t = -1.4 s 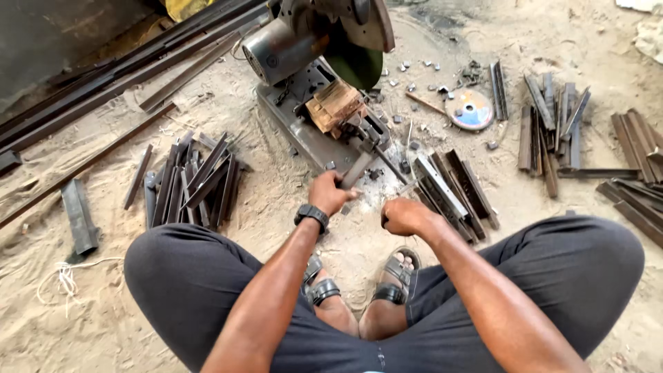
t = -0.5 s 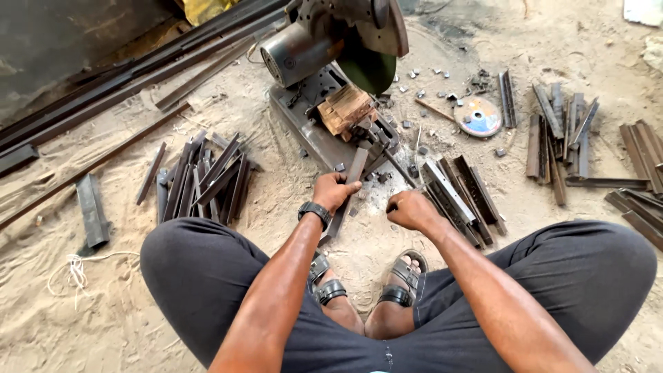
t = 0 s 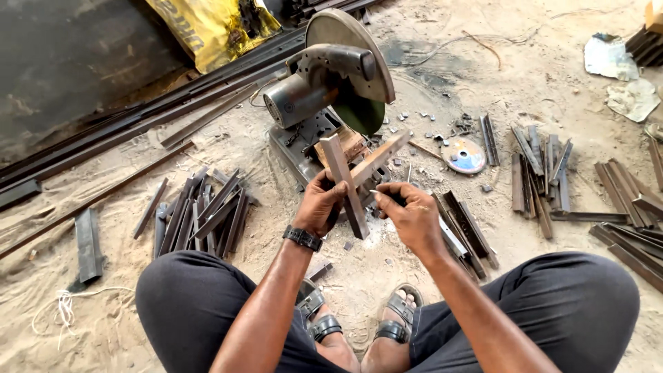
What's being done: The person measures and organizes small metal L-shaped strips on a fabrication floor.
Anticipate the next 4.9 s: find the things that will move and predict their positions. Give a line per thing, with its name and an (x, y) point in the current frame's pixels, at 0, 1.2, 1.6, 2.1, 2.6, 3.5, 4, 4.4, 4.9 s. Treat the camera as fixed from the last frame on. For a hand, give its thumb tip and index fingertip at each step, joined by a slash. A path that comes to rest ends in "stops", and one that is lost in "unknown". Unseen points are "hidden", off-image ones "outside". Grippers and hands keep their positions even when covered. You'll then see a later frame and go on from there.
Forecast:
short brown angle-iron template strip: (344, 186) (361, 195) (351, 187) (359, 194) (348, 193) (357, 199) stops
drilled steel angle strip: (375, 162) (407, 166) (395, 151) (424, 175) (419, 190) (394, 200) (396, 184) (401, 183) (402, 183)
left hand: (342, 184)/(338, 180) (359, 199)/(361, 182) (346, 188)/(348, 171) (352, 188)/(356, 181) (344, 182)/(352, 182) (355, 184)/(360, 182) (353, 180)/(354, 175) stops
right hand: (378, 197)/(376, 190) (374, 194)/(376, 193) (385, 216)/(384, 208) (408, 168)/(400, 163) (441, 205)/(428, 196) (413, 211)/(397, 199) (377, 189)/(379, 177) (370, 187)/(370, 184) (366, 190)/(366, 187)

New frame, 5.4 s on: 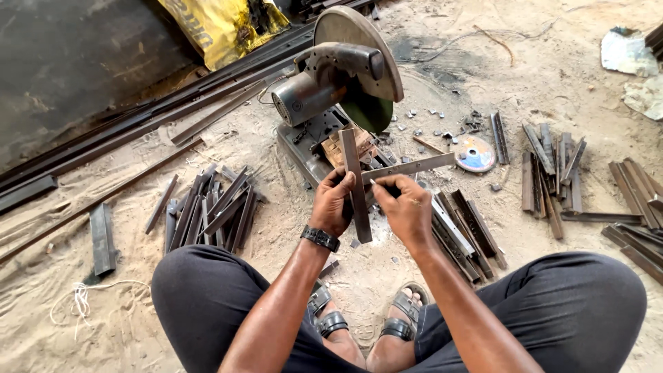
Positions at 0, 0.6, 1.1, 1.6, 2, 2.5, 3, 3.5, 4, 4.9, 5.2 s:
short brown angle-iron template strip: (355, 186) (352, 185) (343, 186) (320, 195) (339, 204) (343, 231) (350, 259) (355, 236) (351, 218) (338, 201) (333, 208)
drilled steel angle strip: (406, 169) (401, 168) (392, 169) (444, 183) (462, 211) (462, 211) (462, 211) (462, 211) (462, 211) hidden hidden
drilled steel angle strip: (501, 138) (501, 138) (501, 138) (501, 138) (501, 138) (501, 138) (490, 134) (514, 109) (487, 139) (385, 195) (383, 195)
left hand: (350, 174)/(352, 169) (350, 175)/(351, 167) (335, 171)/(341, 169) (314, 180)/(326, 184) (330, 192)/(343, 197) (350, 221)/(354, 228) (354, 251)/(356, 258) (363, 224)/(366, 232) (350, 199)/(360, 204) (341, 187)/(338, 181) (331, 191)/(335, 191)
right hand: (377, 187)/(377, 185) (367, 209)/(369, 209) (428, 162)/(423, 138) (458, 196)/(452, 186) (454, 191)/(468, 182) (499, 172)/(502, 170) (500, 166)/(507, 166) (540, 95)/(547, 105) (510, 134)/(526, 145) (440, 183)/(431, 193) (429, 187)/(422, 197)

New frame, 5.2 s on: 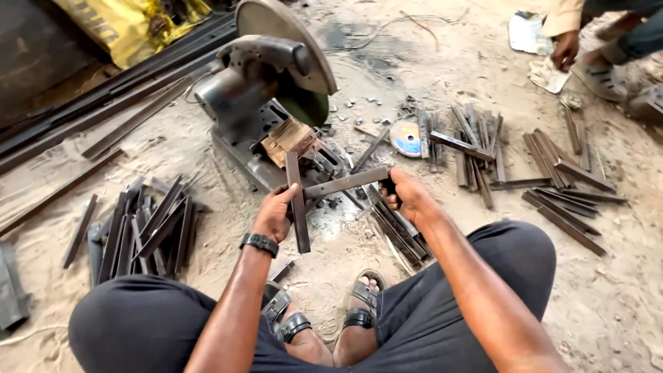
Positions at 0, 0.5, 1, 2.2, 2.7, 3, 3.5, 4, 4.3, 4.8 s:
short brown angle-iron template strip: (297, 202) (308, 212) (313, 200) (308, 197) (310, 197) (303, 195) (309, 199) (342, 197) (327, 182) (321, 205)
drilled steel angle strip: (346, 182) (357, 181) (366, 184) (352, 179) (351, 179) (340, 174) (346, 179) (377, 158) (361, 189) (345, 206)
left hand: (294, 184)/(298, 184) (294, 178)/(305, 178) (307, 186)/(310, 179) (305, 184)/(302, 174) (307, 185)/(303, 176) (299, 182)/(295, 174) (306, 186)/(301, 176) (329, 206)/(333, 189) (326, 192)/(328, 179) (321, 193)/(322, 180)
right hand: (387, 173)/(382, 182) (403, 170)/(399, 184) (404, 170)/(408, 183) (322, 197)/(321, 191) (318, 189)/(319, 187) (329, 213)/(329, 208) (351, 171)/(348, 176) (392, 171)/(399, 163) (379, 202)/(379, 182) (361, 215)/(359, 199)

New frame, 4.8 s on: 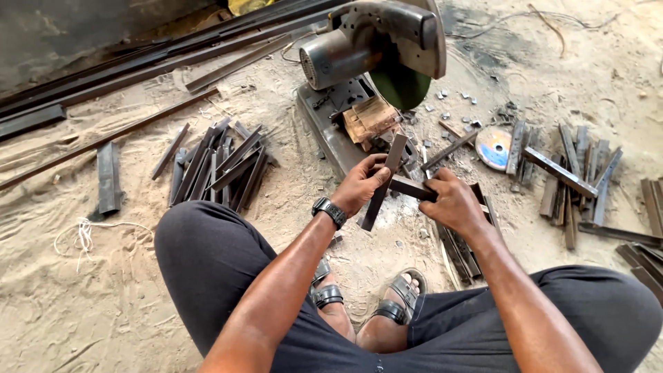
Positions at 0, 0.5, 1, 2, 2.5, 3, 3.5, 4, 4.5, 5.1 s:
short brown angle-iron template strip: (383, 182) (386, 182) (381, 175) (383, 175) (375, 166) (377, 178) (368, 182) (366, 211) (366, 210) (365, 188)
drilled steel angle strip: (414, 191) (421, 189) (427, 173) (437, 165) (430, 156) (419, 185) (487, 201) (481, 200) (481, 200) hidden
drilled steel angle strip: (515, 147) (515, 147) (515, 147) (515, 147) (515, 147) (515, 147) (515, 147) (510, 137) (502, 139) (493, 143)
left hand: (388, 170)/(392, 158) (389, 168)/(392, 169) (383, 158)/(383, 160) (384, 162)/(385, 160) (373, 152)/(374, 152) (383, 164)/(386, 164) (360, 163)/(375, 173) (361, 192)/(373, 202) (363, 193)/(374, 203) (361, 164)/(382, 178)
right hand: (423, 205)/(426, 188) (429, 206)/(429, 188) (425, 168)/(419, 160) (391, 168)/(399, 167) (424, 171)/(429, 170) (424, 198)/(424, 194) (477, 194)/(473, 187) (506, 169)/(516, 172) (512, 159)/(507, 163) (561, 165)/(556, 143)

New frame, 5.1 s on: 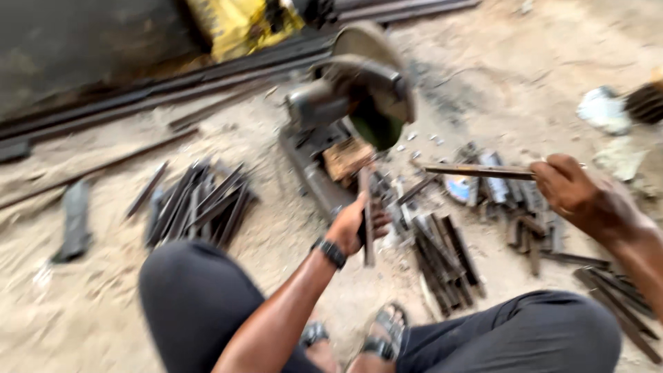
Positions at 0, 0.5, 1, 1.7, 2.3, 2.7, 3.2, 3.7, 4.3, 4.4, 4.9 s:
short brown angle-iron template strip: (366, 216) (369, 233) (346, 210) (347, 202) (345, 201) (345, 201) (342, 202) (352, 207) (340, 186) (342, 149) (380, 100)
drilled steel angle strip: (485, 171) (421, 248) (423, 216) (405, 201) (399, 198) (400, 198) (394, 200) (416, 201) (407, 222) (384, 217) (365, 174)
left hand: (361, 193)/(381, 205) (372, 215)/(380, 222) (349, 201)/(355, 191) (349, 198)/(344, 180) (347, 196)/(342, 181) (347, 197)/(342, 180) (344, 196)/(336, 181) (349, 197)/(348, 187) (358, 165)/(348, 175) (370, 131)/(357, 137) (408, 67)/(404, 80)
right hand: (544, 188)/(538, 169) (501, 245)/(470, 230) (480, 213)/(496, 187) (376, 222)/(377, 214) (357, 213)/(359, 203) (357, 211)/(360, 204) (371, 247)/(371, 239) (424, 179)/(422, 183) (392, 199)/(394, 204) (374, 192)/(375, 198) (367, 149)/(361, 149)

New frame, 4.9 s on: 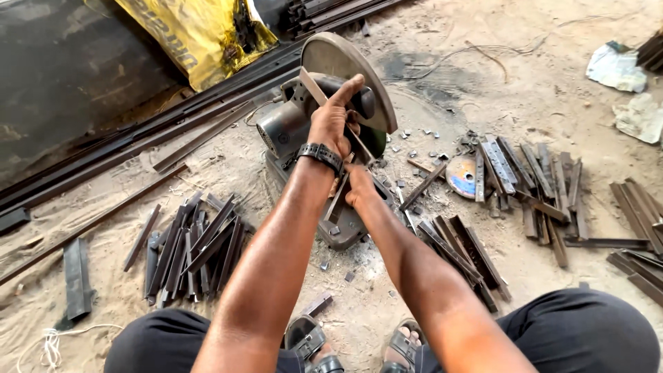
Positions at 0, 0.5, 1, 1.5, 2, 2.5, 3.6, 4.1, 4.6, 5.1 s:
short brown angle-iron template strip: (336, 116) (304, 157) (295, 253) (327, 235) (336, 250) (341, 256) (343, 250) (341, 249) (330, 242) (330, 257)
drilled steel angle strip: (340, 193) (350, 184) (360, 175) (384, 229) (363, 252) (371, 256) (406, 228) (403, 228) (376, 223) (366, 248)
left hand: (357, 76)/(358, 90) (317, 124)/(322, 134) (280, 213)/(292, 223) (320, 215)/(336, 216) (336, 231)/(345, 236) (346, 242)/(353, 237) (345, 236)/(343, 227) (342, 236)/(341, 226) (327, 225)/(325, 220) (331, 238)/(332, 236)
right hand: (342, 161)/(336, 162) (351, 160)/(346, 164) (360, 156)/(358, 159) (381, 242)/(390, 228) (369, 272)/(370, 260) (380, 268)/(374, 251) (357, 244)/(356, 239) (354, 246)/(354, 239) (389, 225)/(392, 222) (369, 258)/(362, 234)

